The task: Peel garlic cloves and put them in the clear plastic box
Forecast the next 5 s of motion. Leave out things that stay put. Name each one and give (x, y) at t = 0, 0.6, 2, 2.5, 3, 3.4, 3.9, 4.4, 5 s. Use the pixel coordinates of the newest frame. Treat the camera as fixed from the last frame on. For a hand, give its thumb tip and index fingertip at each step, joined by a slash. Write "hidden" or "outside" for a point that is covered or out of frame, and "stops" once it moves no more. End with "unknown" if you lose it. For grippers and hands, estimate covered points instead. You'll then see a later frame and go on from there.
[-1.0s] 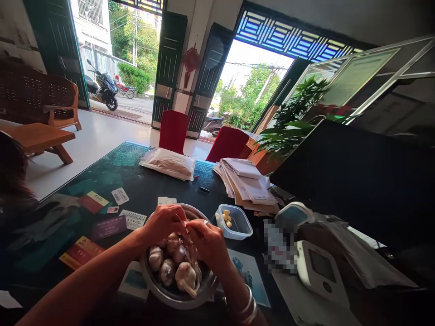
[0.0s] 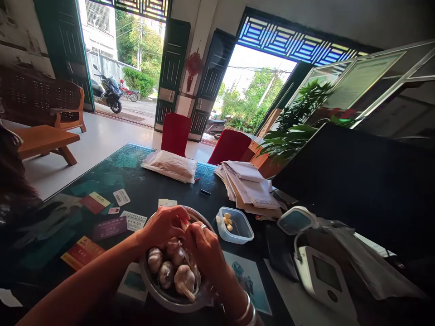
left hand: (186, 235)/(186, 223) (189, 236)/(195, 217) (188, 229)/(196, 207) (187, 231)/(198, 213) (188, 231)/(194, 229) (187, 230)/(193, 217) (189, 233)/(194, 222) (186, 228)/(193, 216) (187, 227)/(191, 208)
right hand: (190, 230)/(187, 237) (199, 224)/(196, 230) (193, 226)/(189, 220) (197, 224)/(193, 229) (197, 227)/(197, 232) (194, 228)/(192, 233) (198, 226)/(196, 230) (208, 220)/(205, 222) (195, 230)/(185, 224)

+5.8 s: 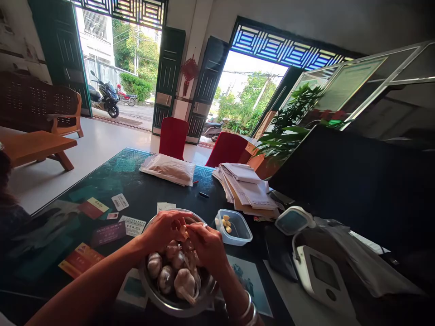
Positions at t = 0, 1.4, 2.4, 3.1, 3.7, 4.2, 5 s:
left hand: (183, 233)/(193, 216) (184, 225)/(185, 221) (180, 226)/(183, 229) (182, 229)/(185, 232) (181, 224)/(185, 229) (182, 228)/(186, 231) (184, 234)/(190, 228)
right hand: (190, 229)/(183, 230) (195, 230)/(193, 235) (190, 229)/(183, 229) (190, 230)/(184, 232) (190, 229)/(185, 230) (191, 230)/(186, 232) (195, 232)/(192, 235)

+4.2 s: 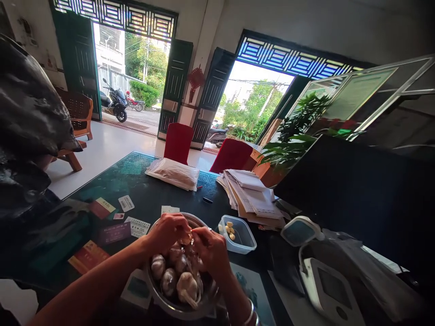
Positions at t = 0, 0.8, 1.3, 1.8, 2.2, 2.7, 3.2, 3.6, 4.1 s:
left hand: (186, 231)/(189, 234) (188, 237)/(194, 232) (188, 238)/(201, 223) (189, 234)/(199, 218) (192, 237)/(197, 215) (189, 236)/(201, 222) (189, 228)/(194, 216) (187, 234)/(192, 230) (187, 228)/(190, 225)
right hand: (195, 233)/(190, 236) (199, 236)/(196, 239) (196, 234)/(193, 239) (200, 233)/(197, 239) (195, 233)/(190, 237) (201, 229)/(198, 235) (198, 231)/(195, 235) (202, 229)/(199, 231) (203, 240)/(197, 244)

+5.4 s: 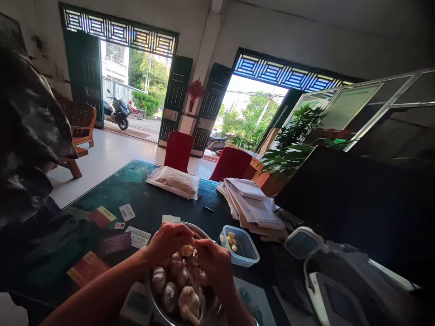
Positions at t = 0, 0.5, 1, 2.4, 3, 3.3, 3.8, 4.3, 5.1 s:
garlic clove: (193, 240) (195, 243) (194, 235) (196, 242) (198, 238) (196, 240) (198, 238) (197, 240) (204, 236)
left hand: (192, 238)/(195, 239) (194, 242)/(198, 236) (194, 240)/(196, 230) (194, 245)/(198, 234) (191, 238)/(194, 243) (186, 239)/(191, 243) (190, 236)/(194, 237) (190, 235)/(189, 242) (193, 241)/(198, 237)
right hand: (198, 244)/(195, 248) (199, 244)/(195, 247) (200, 242)/(195, 240) (199, 242)/(197, 241) (201, 238)/(200, 235) (197, 242)/(199, 241) (201, 239)/(199, 236) (198, 241)/(197, 236) (209, 235)/(206, 230)

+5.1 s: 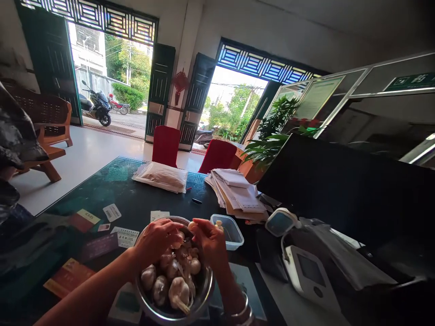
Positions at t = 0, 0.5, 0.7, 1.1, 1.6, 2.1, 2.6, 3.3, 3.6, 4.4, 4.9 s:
garlic clove: (190, 225) (181, 231) (179, 236) (181, 235) (182, 235) (180, 235) (181, 236) (182, 231) (180, 231) (180, 234) (218, 226)
left hand: (179, 232)/(184, 227) (177, 230)/(181, 234) (175, 233)/(181, 236) (176, 233)/(180, 236) (175, 233)/(181, 238) (174, 231)/(178, 234) (175, 233)/(178, 238) (173, 232)/(179, 233) (177, 233)/(180, 232) (180, 238)/(178, 240) (174, 224)/(174, 225)
right hand: (194, 224)/(192, 220) (183, 236)/(179, 230) (183, 237)/(179, 236) (184, 235)/(180, 238) (184, 235)/(182, 240) (186, 234)/(181, 237) (185, 236)/(182, 241) (189, 236)/(181, 228) (182, 236)/(178, 235) (181, 237)/(179, 237) (219, 219)/(219, 220)

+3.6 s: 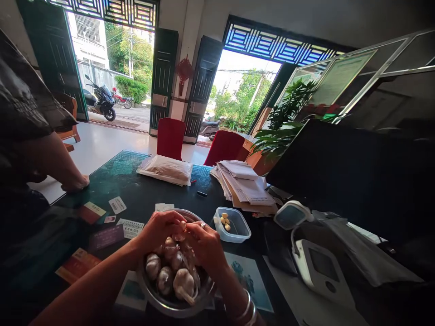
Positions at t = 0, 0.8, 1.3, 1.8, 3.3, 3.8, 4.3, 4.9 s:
garlic clove: (184, 225) (184, 229) (223, 221) stops
garlic clove: hidden hidden hidden (175, 219) (184, 230) (182, 227) (184, 227) (185, 233)
left hand: (181, 227)/(184, 226) (184, 232)/(182, 234) (177, 219)/(178, 219) (173, 214)/(175, 215) (184, 236)/(189, 227) (178, 228)/(184, 224) (180, 226)/(185, 225) (180, 233)/(179, 233)
right hand: (186, 231)/(181, 229) (185, 231)/(183, 231) (225, 213)/(225, 215) (191, 232)/(184, 231) (189, 233)/(186, 235) (185, 233)/(182, 226) (187, 232)/(183, 226) (184, 236)/(180, 237)

